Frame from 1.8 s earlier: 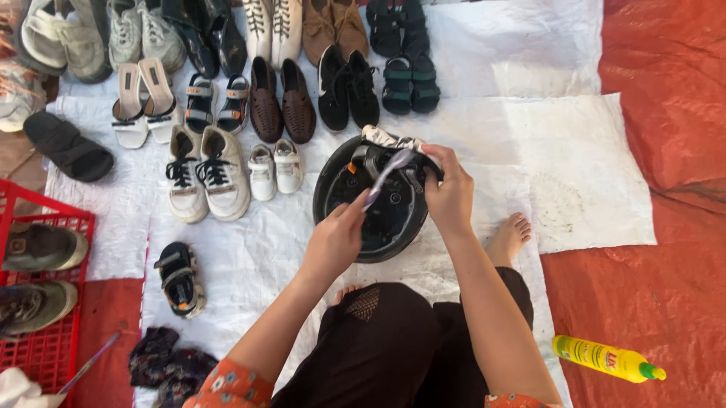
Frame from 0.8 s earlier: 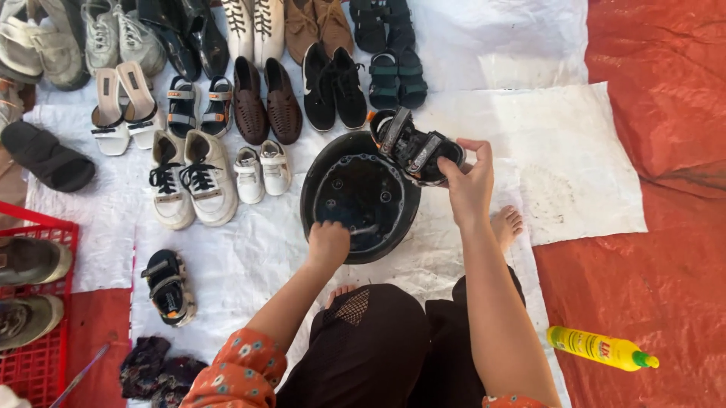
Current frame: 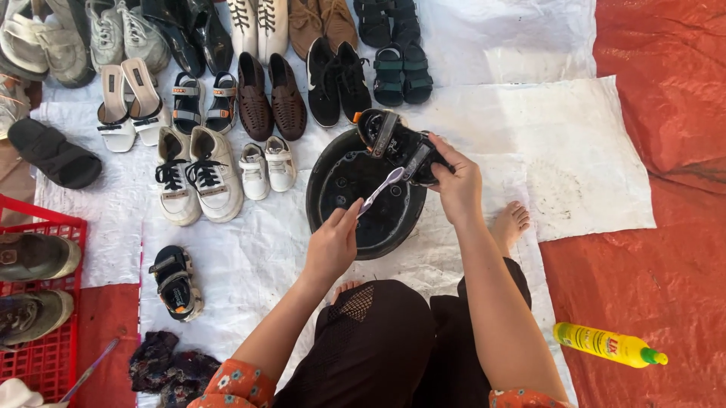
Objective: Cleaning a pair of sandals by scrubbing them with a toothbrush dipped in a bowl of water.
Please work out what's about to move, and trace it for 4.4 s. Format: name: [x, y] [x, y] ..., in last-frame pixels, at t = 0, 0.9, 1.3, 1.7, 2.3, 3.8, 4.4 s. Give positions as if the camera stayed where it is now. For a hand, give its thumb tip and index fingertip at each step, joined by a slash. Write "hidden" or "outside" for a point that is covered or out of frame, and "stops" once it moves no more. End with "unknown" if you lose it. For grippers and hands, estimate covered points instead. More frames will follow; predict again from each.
black child's sandal with orange accents: [399, 146] [404, 143] [403, 141] [427, 137] [421, 141] [422, 150] [416, 148]
white and purple toothbrush: [375, 194] [386, 182] [378, 178] [366, 191] [350, 203] [355, 226] [369, 177]
left hand: [353, 220]/[363, 200] [367, 215]/[374, 191] [368, 215]/[371, 190] [348, 222]/[351, 201] [332, 229]/[333, 215] [340, 236]/[341, 236] [353, 216]/[357, 193]
right hand: [436, 165]/[430, 134] [435, 167]/[443, 141] [435, 166]/[443, 140] [452, 165]/[463, 142] [455, 166]/[462, 145] [448, 170]/[459, 147] [448, 170]/[455, 150]

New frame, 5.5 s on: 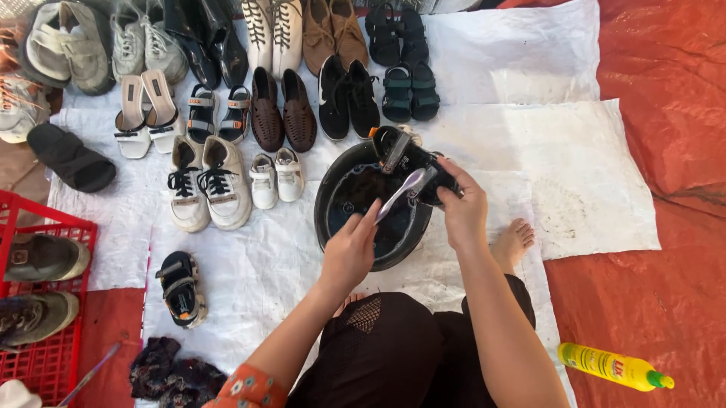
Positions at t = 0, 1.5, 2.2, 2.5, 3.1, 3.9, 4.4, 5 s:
black child's sandal with orange accents: [413, 165] [427, 188] [409, 185] [408, 186] [412, 179] [459, 185] [452, 172] [418, 170]
white and purple toothbrush: [394, 198] [378, 204] [376, 205] [360, 196] [348, 217] [332, 159] [361, 124] [345, 116]
left hand: [372, 228]/[379, 201] [349, 222]/[359, 203] [348, 228]/[359, 208] [340, 222]/[345, 199] [337, 247]/[335, 235] [337, 208]/[327, 208] [385, 181]/[364, 180] [371, 165]/[360, 169]
right hand: [441, 188]/[442, 157] [471, 189]/[465, 169] [450, 184]/[434, 165] [442, 185]/[424, 169] [458, 188]/[452, 158] [518, 179]/[513, 150] [507, 161]/[505, 137] [473, 155]/[468, 133]

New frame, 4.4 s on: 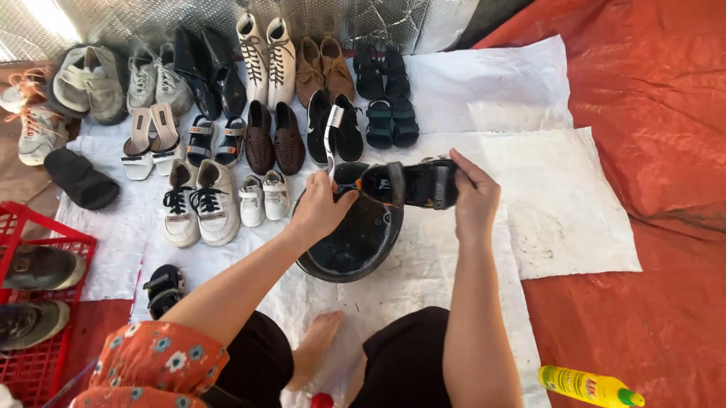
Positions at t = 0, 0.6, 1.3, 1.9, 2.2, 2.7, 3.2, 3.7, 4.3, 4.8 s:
black child's sandal with orange accents: [408, 184] [381, 183] [393, 185] [410, 189] [434, 190] [437, 186] [392, 188] [391, 180] [404, 175] [399, 170]
white and purple toothbrush: [329, 143] [314, 136] [367, 122] [341, 125] [333, 222] [332, 228] [341, 168] [345, 181] [334, 191] [333, 169]
left hand: [352, 193]/[333, 193] [338, 178]/[328, 182] [372, 176]/[361, 176] [361, 174]/[343, 173] [324, 223]/[314, 230] [315, 218]/[309, 220] [319, 163]/[307, 176] [324, 173]/[308, 179] [319, 183]/[302, 181] [310, 164]/[291, 173]
right hand: [457, 174]/[453, 151] [429, 169]/[424, 150] [412, 169]/[402, 175] [424, 174]/[404, 173] [422, 175]/[413, 170] [408, 177]/[415, 157] [408, 169]/[365, 173] [413, 162]/[376, 171] [439, 167]/[396, 162] [409, 167]/[373, 199]

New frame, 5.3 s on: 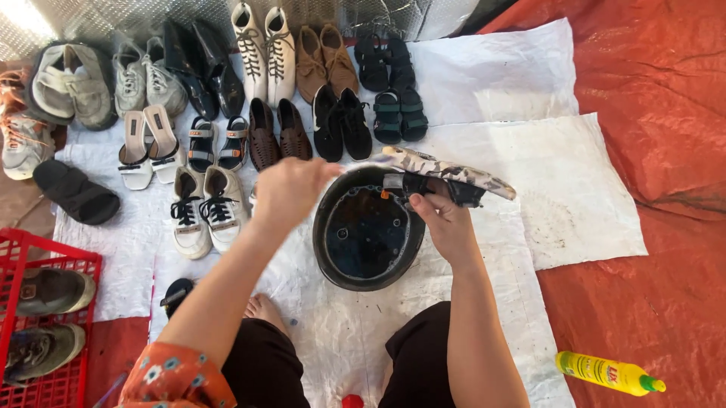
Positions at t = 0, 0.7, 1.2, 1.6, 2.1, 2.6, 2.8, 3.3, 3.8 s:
black child's sandal with orange accents: [442, 179] [444, 170] [438, 157] [425, 161] [437, 169] [439, 173] [424, 185] [411, 189] [404, 192]
white and purple toothbrush: [356, 165] [373, 157] [383, 163] [374, 152] [347, 153] [372, 165] [341, 118] [358, 134] [327, 151]
left hand: [339, 170]/[311, 185] [352, 165]/[339, 175] [359, 166]/[345, 179] [354, 156]/[331, 167] [328, 159]/[314, 181] [355, 172]/[343, 185] [350, 155]/[359, 164] [367, 180]/[358, 169] [353, 175]/[357, 154]
right hand: [421, 204]/[413, 216] [470, 179]/[438, 164] [490, 189]/[463, 154] [483, 187]/[443, 154] [522, 192]/[455, 156] [529, 196]/[461, 167] [490, 191]/[428, 179] [447, 199]/[417, 191] [466, 178]/[429, 198]

